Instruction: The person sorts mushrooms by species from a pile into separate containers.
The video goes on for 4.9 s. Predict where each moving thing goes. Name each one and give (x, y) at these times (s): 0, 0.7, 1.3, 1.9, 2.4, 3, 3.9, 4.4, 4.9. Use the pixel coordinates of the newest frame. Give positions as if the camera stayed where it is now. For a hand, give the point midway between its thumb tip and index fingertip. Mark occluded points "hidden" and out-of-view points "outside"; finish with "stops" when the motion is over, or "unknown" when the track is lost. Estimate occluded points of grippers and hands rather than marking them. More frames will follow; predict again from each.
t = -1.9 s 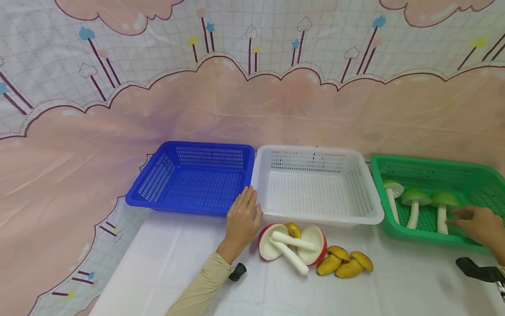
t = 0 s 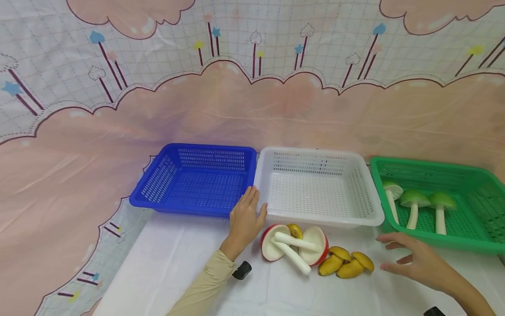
yellow toy mushroom: (356, 266) (356, 266) (354, 265) (362, 267) (367, 265) (366, 254) (360, 233) (355, 220) (349, 208)
right hand: (371, 249) (356, 254) (349, 256) (359, 257) (363, 253) (365, 242) (359, 225) (355, 212) (349, 201)

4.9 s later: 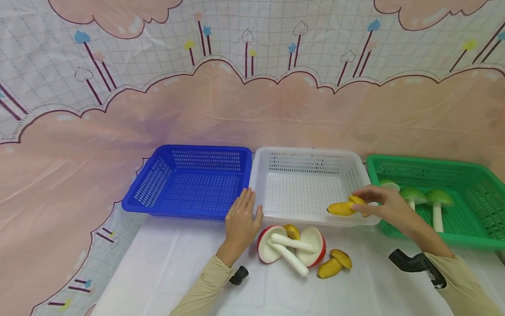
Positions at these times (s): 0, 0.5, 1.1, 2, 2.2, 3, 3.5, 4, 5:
yellow toy mushroom: (346, 207) (339, 202) (332, 199) (327, 206) (327, 209) stops
right hand: (346, 200) (339, 195) (331, 193) (325, 200) (325, 202) (329, 200) (339, 199) (342, 208) (345, 225)

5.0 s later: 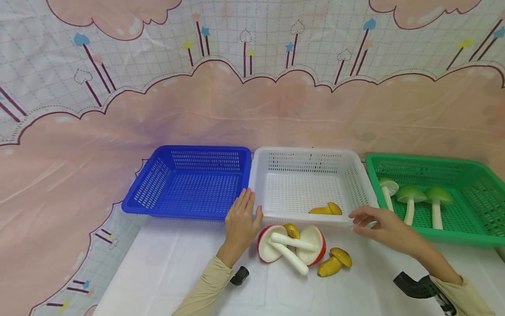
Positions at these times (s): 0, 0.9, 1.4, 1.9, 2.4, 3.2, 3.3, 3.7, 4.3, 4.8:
yellow toy mushroom: (334, 262) (334, 262) (334, 262) (333, 263) (339, 259) (345, 253) (345, 253) (344, 248) (341, 232) (337, 220)
right hand: (344, 223) (334, 247) (328, 250) (326, 256) (334, 252) (340, 245) (341, 244) (341, 239) (338, 224) (335, 212)

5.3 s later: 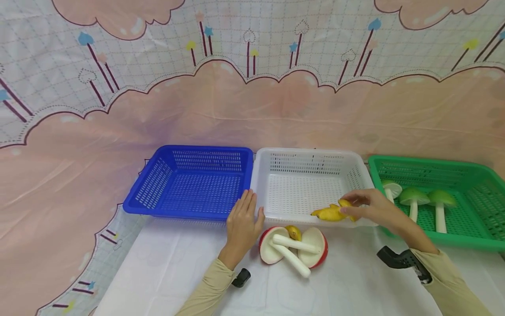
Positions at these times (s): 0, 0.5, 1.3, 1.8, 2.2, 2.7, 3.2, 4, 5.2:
yellow toy mushroom: (335, 212) (334, 204) (329, 197) (327, 198) stops
right hand: (336, 204) (333, 197) (328, 191) (325, 192) (325, 193) (327, 195) (333, 194) (362, 202) (360, 208)

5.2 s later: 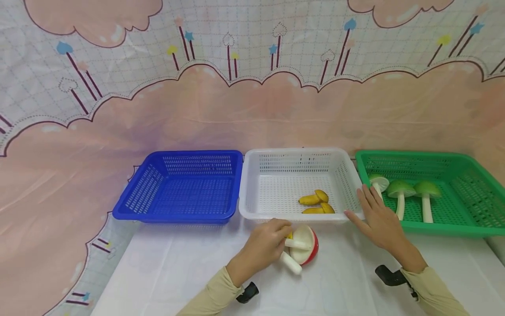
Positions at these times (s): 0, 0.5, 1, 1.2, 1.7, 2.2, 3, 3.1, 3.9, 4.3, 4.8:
yellow toy mushroom: (288, 235) (288, 236) (289, 236) (290, 235) (295, 230) (299, 231) (300, 224) (299, 223) (296, 211) (293, 203) (290, 199)
left hand: (283, 234) (281, 235) (280, 236) (281, 235) (285, 230) (290, 231) (290, 222) (290, 221) (284, 205) (281, 198) (277, 193)

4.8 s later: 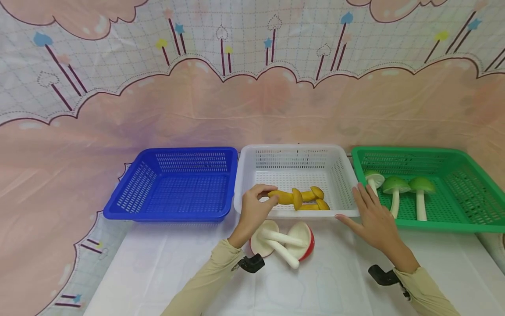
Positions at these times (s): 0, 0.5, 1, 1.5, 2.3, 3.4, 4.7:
yellow toy mushroom: (286, 197) (285, 197) (285, 198) (284, 201) (277, 194) (268, 200) (268, 200)
left hand: (273, 193) (273, 191) (273, 190) (273, 192) (272, 202) (285, 212) (281, 232)

